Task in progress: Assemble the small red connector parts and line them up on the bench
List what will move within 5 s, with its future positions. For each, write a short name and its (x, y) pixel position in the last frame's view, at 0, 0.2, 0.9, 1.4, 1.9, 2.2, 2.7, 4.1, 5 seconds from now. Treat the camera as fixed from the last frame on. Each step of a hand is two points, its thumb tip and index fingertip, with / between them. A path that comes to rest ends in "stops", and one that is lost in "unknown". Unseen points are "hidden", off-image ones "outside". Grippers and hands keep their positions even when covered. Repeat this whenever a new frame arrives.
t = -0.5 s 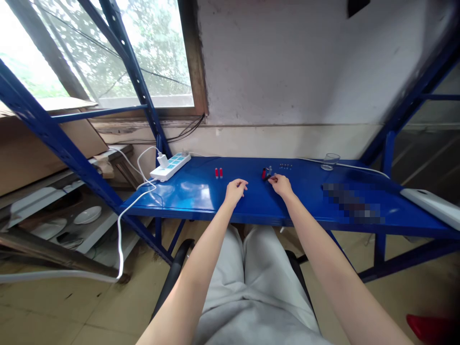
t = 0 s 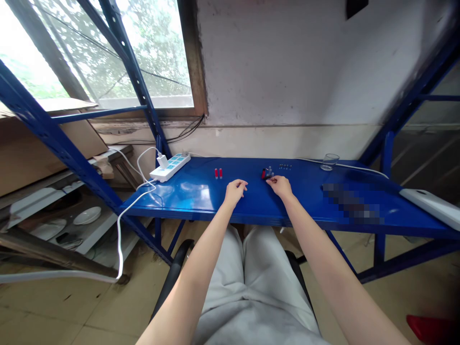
left hand: (244, 184)/(248, 185) (244, 184)/(248, 185) (244, 184)/(248, 185) (244, 184)/(249, 185) (270, 187)/(275, 178) (270, 184)/(273, 182) (272, 181)/(273, 180) (262, 179)/(261, 179) (264, 181)/(260, 180)
right hand: (267, 181)/(269, 182) (267, 180)/(270, 184) (269, 182)/(273, 185) (273, 180)/(275, 182) (279, 182)/(278, 181) (278, 182)/(276, 181) (277, 183)/(275, 182) (268, 181)/(269, 183) (268, 181)/(269, 182)

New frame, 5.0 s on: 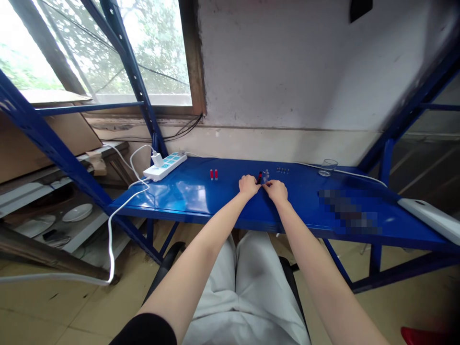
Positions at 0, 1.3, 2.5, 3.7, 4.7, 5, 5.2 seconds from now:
red connector body: (216, 173) hidden (232, 179) (228, 179) (228, 178) (247, 181) (257, 182)
clear connector cap: (216, 178) hidden (237, 179) (234, 181) (250, 179) (266, 184) (265, 185)
left hand: (260, 185)/(256, 183) (218, 176)/(219, 173) (231, 178)/(233, 178) (232, 177)/(232, 178) (232, 179)/(231, 180) (251, 184)/(248, 184) (260, 185)/(258, 186)
right hand: (264, 185)/(265, 186) (269, 182)/(271, 184) (241, 179)/(242, 188) (236, 182)/(237, 184) (247, 186)/(249, 187) (264, 190)/(267, 192) (264, 189)/(266, 191)

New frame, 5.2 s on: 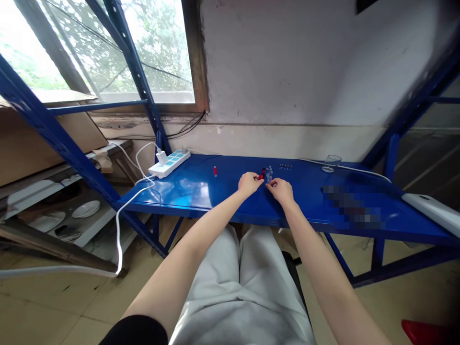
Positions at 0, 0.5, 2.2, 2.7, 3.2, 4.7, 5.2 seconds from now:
red connector body: (215, 170) (215, 170) (220, 172) (224, 177) (227, 181) (230, 181) (232, 181)
clear connector cap: (216, 175) (216, 175) (222, 176) (228, 178) (230, 181) (240, 178) (239, 180)
left hand: (263, 180)/(261, 182) (264, 183)/(261, 186) (218, 165)/(220, 172) (219, 168)/(223, 176) (225, 170)/(228, 179) (233, 183)/(232, 185) (232, 184)/(232, 181)
right hand: (267, 184)/(269, 187) (269, 184)/(270, 186) (269, 178)/(269, 180) (233, 176)/(232, 181) (231, 180)/(232, 187) (238, 183)/(238, 183) (238, 184)/(238, 182)

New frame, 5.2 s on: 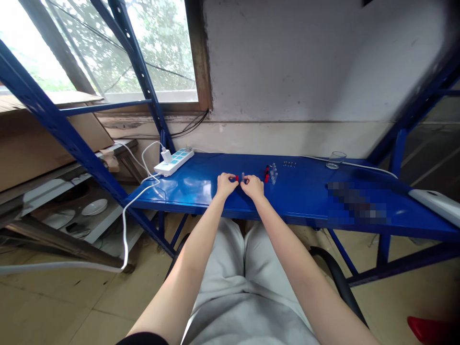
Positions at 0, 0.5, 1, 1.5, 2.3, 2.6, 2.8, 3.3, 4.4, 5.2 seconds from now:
red connector body: (236, 178) (237, 179) (236, 178) (235, 177) (237, 174) (238, 174) (238, 174) (240, 177) (235, 174) (221, 169)
left hand: (236, 181)/(236, 179) (223, 172)/(225, 171) (236, 178)/(237, 174) (236, 178)/(237, 175) (233, 170)/(234, 170) (235, 171)/(236, 171) (235, 171)/(236, 169) (240, 174)/(242, 172) (238, 177)/(237, 178) (222, 175)/(221, 176)
right hand: (243, 181)/(243, 179) (247, 177)/(249, 169) (244, 181)/(246, 177) (242, 182)/(244, 181) (242, 183)/(242, 184) (242, 183)/(242, 184) (242, 183)/(242, 184) (243, 182)/(243, 184) (240, 181)/(238, 177) (242, 182)/(239, 176)

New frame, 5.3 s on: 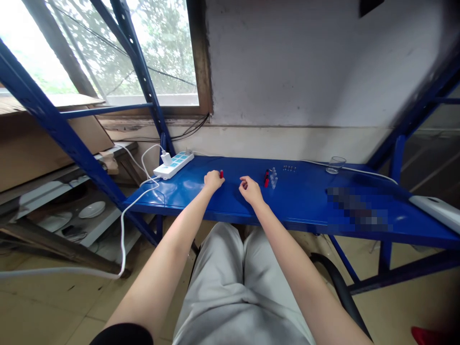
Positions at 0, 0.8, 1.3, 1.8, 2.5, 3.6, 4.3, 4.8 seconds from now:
left hand: (222, 180)/(220, 180) (243, 178)/(243, 177) (267, 186)/(270, 179) (264, 186)/(268, 182) (264, 186)/(265, 186) (256, 179)/(259, 180) (256, 178)/(258, 178) (259, 182)/(265, 181)
right hand: (242, 186)/(239, 180) (272, 170)/(272, 171) (282, 186)/(282, 181) (276, 189)/(275, 188) (273, 187)/(275, 188) (269, 189)/(269, 190) stops

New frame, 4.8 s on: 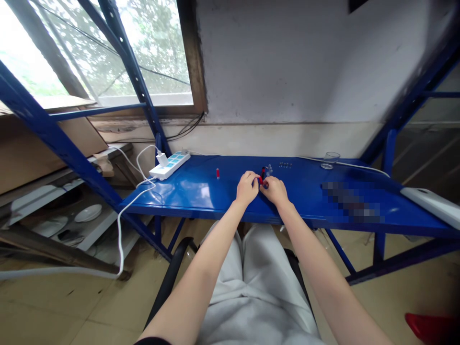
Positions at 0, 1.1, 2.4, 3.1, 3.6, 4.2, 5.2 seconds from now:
red connector body: (259, 180) (258, 181) (218, 171) (218, 173) (218, 174) hidden (217, 173)
clear connector cap: (263, 184) (262, 184) (218, 178) (218, 178) (218, 177) hidden (218, 178)
left hand: (255, 179)/(261, 178) (257, 180)/(257, 177) (220, 171)/(221, 171) (221, 171)/(220, 171) (222, 171)/(221, 171) (243, 166)/(245, 161) (259, 180)/(260, 178)
right hand: (263, 186)/(264, 187) (261, 186)/(262, 187) (256, 185)/(257, 188) (257, 185)/(257, 188) (257, 185)/(257, 187) (279, 178)/(280, 179) (268, 181)/(270, 181)

